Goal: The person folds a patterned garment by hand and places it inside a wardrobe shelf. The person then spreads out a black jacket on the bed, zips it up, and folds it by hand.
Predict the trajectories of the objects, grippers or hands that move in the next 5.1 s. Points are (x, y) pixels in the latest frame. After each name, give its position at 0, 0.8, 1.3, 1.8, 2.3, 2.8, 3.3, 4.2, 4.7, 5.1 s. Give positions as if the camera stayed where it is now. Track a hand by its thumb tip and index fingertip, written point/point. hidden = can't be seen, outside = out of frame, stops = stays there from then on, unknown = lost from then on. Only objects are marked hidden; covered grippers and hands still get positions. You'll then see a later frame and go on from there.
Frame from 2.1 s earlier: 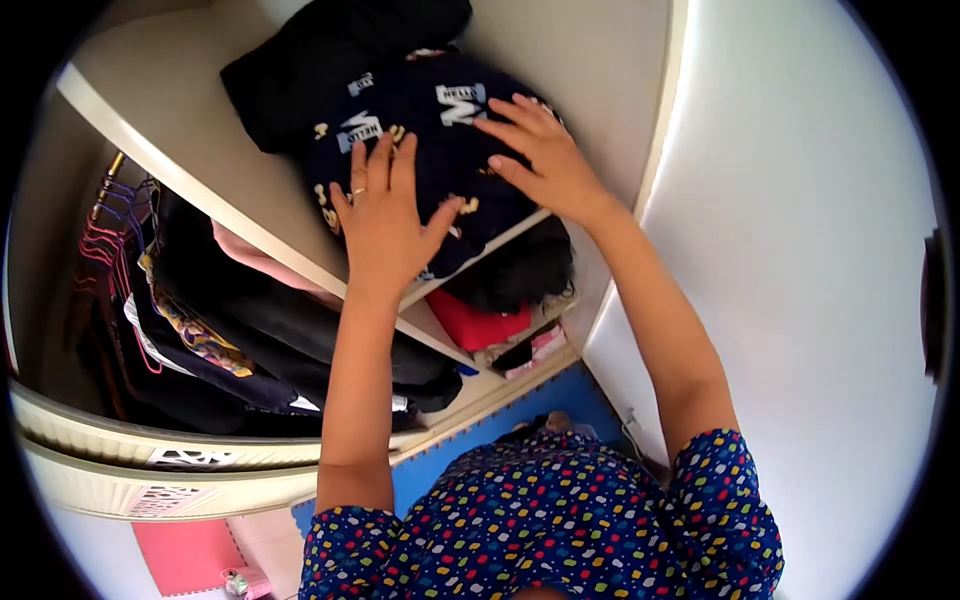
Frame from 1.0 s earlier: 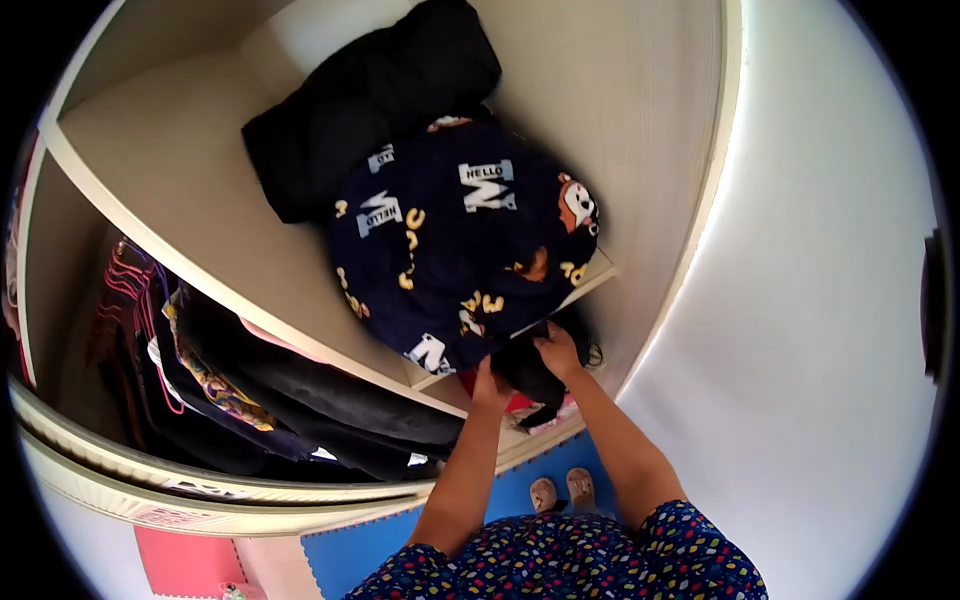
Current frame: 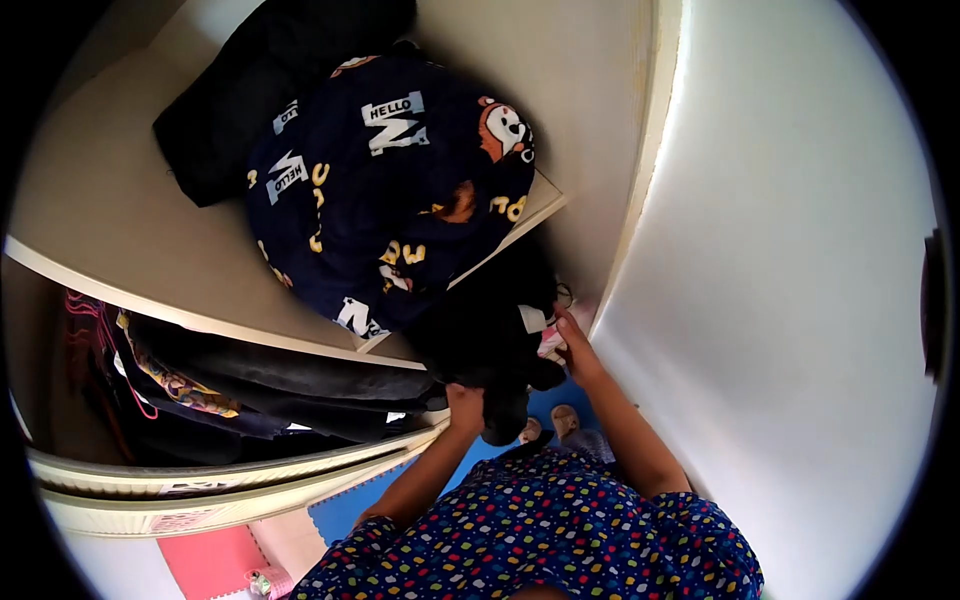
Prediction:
black jacket with quilted lining: (483, 330) (495, 328) (529, 331) (626, 457) (590, 573) outside outside outside outside outside
crumpled black garment: hidden hidden hidden (558, 245) (546, 218) (574, 248) stops
left hand: (484, 381)/(479, 365) (498, 396)/(503, 386) (491, 379)/(501, 369) (467, 235)/(465, 220) (509, 261)/(491, 238) (597, 542)/(605, 541) outside outside outside outside
right hand: (563, 317)/(555, 305) (537, 300)/(549, 277) (577, 398)/(586, 348) (589, 549)/(623, 524) outside outside outside outside outside outside

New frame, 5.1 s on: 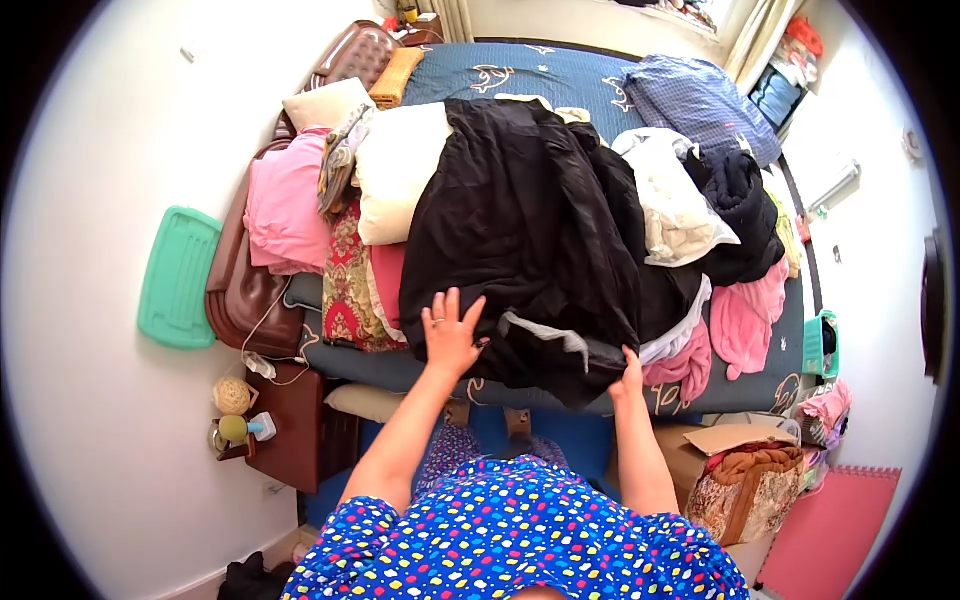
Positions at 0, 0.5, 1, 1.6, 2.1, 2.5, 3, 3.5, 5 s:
black jacket with quilted lining: (522, 247) (539, 253) (497, 257) (493, 249) (482, 227) (473, 248) (467, 253) (463, 264) (441, 270)
left hand: (488, 342)/(486, 297) (505, 295)/(503, 280) (323, 272)/(334, 268) (457, 285)/(443, 246) (374, 97)/(371, 105) (345, 196)/(336, 174) (398, 364)/(405, 346) (342, 334)/(335, 315) (344, 405)/(391, 363)
right hand: (618, 342)/(604, 338) (599, 359)/(583, 356) (603, 371)/(591, 367) (594, 369)/(582, 365) (603, 378)/(593, 371) (619, 369)/(608, 361) (636, 363)/(636, 353) (599, 389)/(626, 371) (527, 422)/(529, 399)

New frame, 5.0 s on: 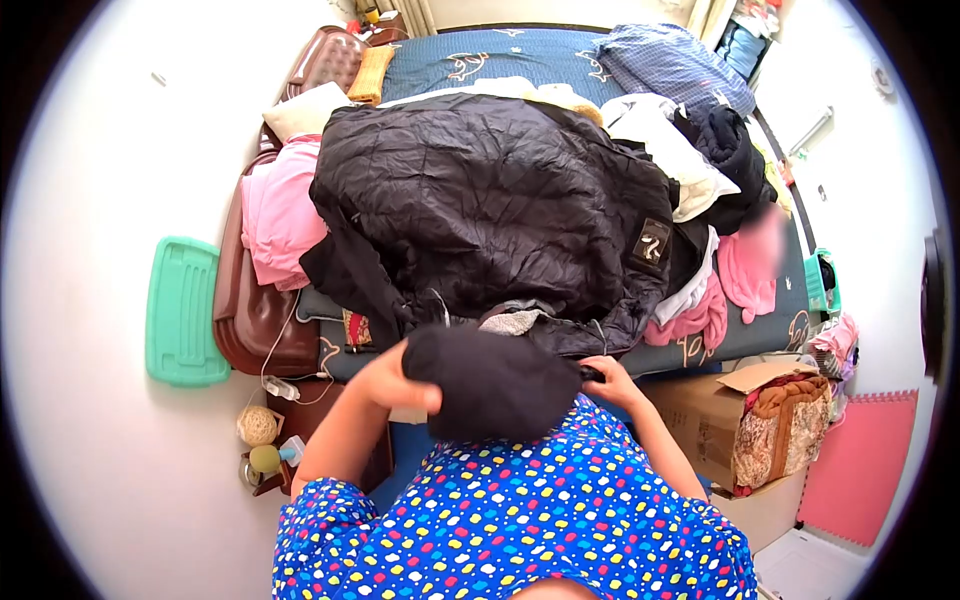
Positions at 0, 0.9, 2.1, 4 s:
black jacket with quilted lining: (487, 247) (485, 222) (841, 350) outside
left hand: (437, 396)/(473, 343) (444, 315)/(443, 279) (840, 94)/(827, 55) unknown
right hand: (582, 388)/(579, 366) (669, 303)/(661, 280) unknown

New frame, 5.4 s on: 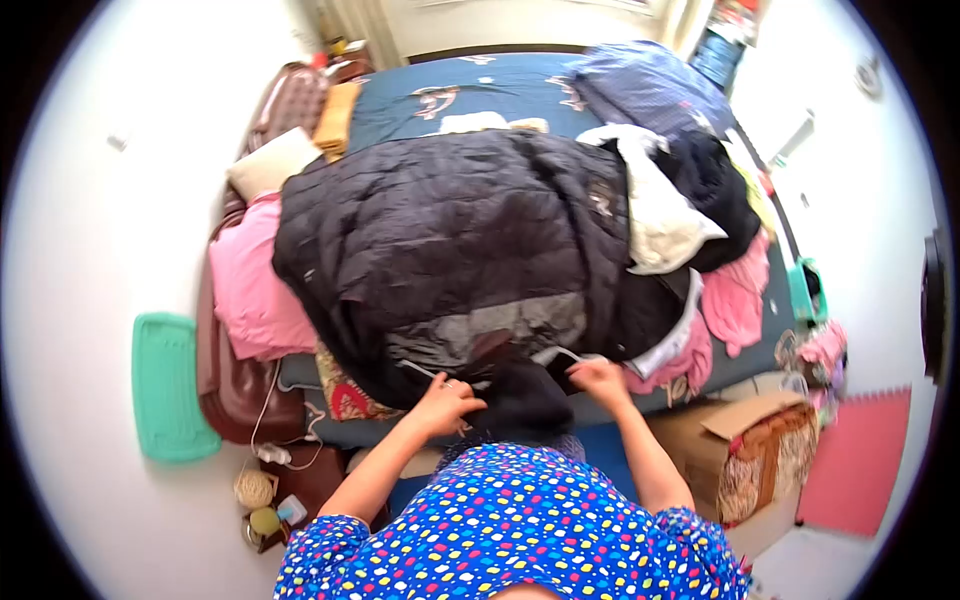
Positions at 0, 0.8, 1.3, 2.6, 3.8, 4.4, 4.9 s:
black jacket with quilted lining: (458, 262) (429, 261) (395, 264) (443, 226) (463, 216) (466, 216) (467, 204)
left hand: (458, 420)/(480, 406) (312, 303)/(312, 296) (294, 293)/(287, 277) (437, 261)/(448, 234) (443, 167)/(445, 147) (463, 163)/(474, 151) (453, 164)/(457, 158)
right hand: (574, 380)/(573, 375) (622, 308)/(616, 309) (450, 319)/(444, 313) (486, 192)/(497, 178) (494, 164)/(483, 138) (494, 174)/(489, 163) (541, 153)/(542, 143)

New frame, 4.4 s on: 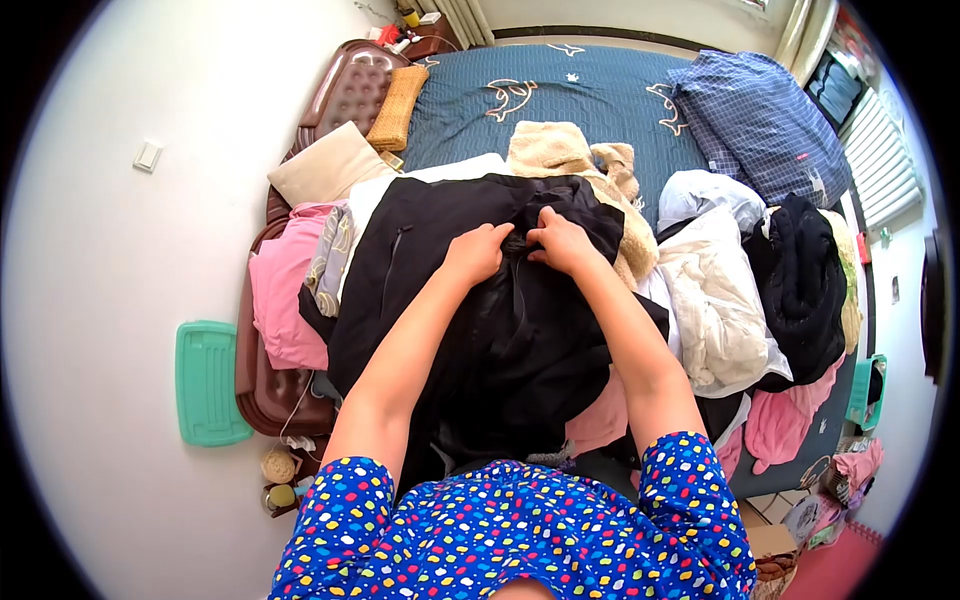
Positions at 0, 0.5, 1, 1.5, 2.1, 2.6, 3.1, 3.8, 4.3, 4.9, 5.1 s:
black jacket with quilted lining: (487, 312) (482, 314) (470, 314) (468, 312) (473, 316) (472, 314) (473, 317) (481, 314) stops
left hand: (495, 245)/(513, 225) (482, 245)/(487, 238) (443, 234)/(447, 228) (470, 257)/(473, 251) (478, 261)/(484, 252) (471, 244)/(461, 214) (479, 252)/(481, 247) (509, 258)/(496, 239) (501, 248)/(500, 231) (497, 249)/(508, 234) (495, 247)/(498, 232)
right hand: (534, 258)/(531, 241) (588, 263)/(590, 251) (482, 234)/(487, 220) (496, 262)/(489, 235) (504, 259)/(495, 250) (503, 243)/(502, 242) (504, 247)/(500, 246) (528, 236)/(513, 231) (516, 232)/(520, 227) (524, 237)/(524, 229) (523, 247)/(526, 243)

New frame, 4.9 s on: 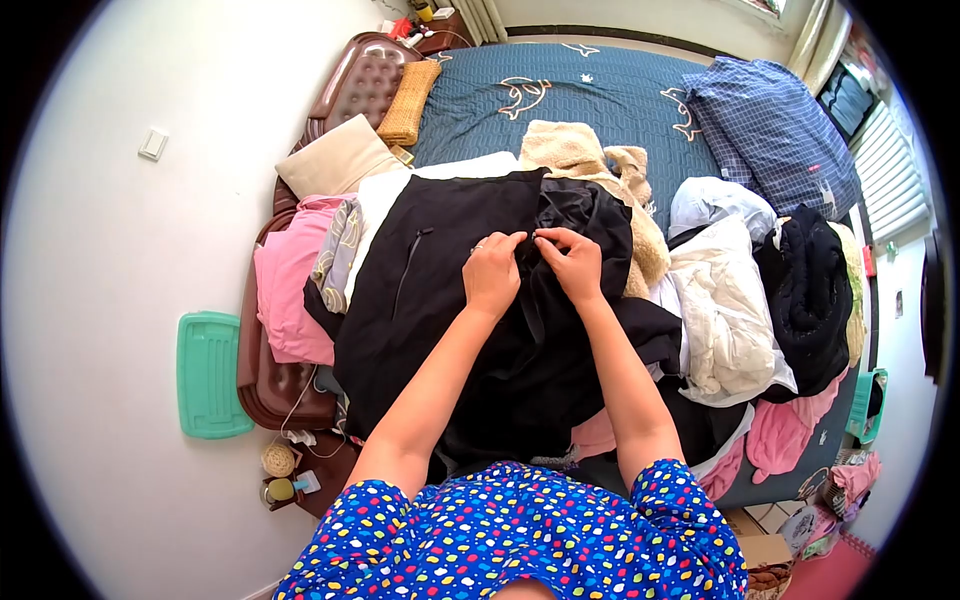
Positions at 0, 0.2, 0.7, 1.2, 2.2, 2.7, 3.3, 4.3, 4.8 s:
right hand: (539, 239)/(540, 231) (538, 249)/(541, 245) (541, 233)/(547, 230) (573, 261)/(574, 230) (542, 254)/(541, 252) (540, 255)/(540, 254) (539, 246)/(531, 238) (536, 235)/(540, 229) (530, 245)/(531, 234)

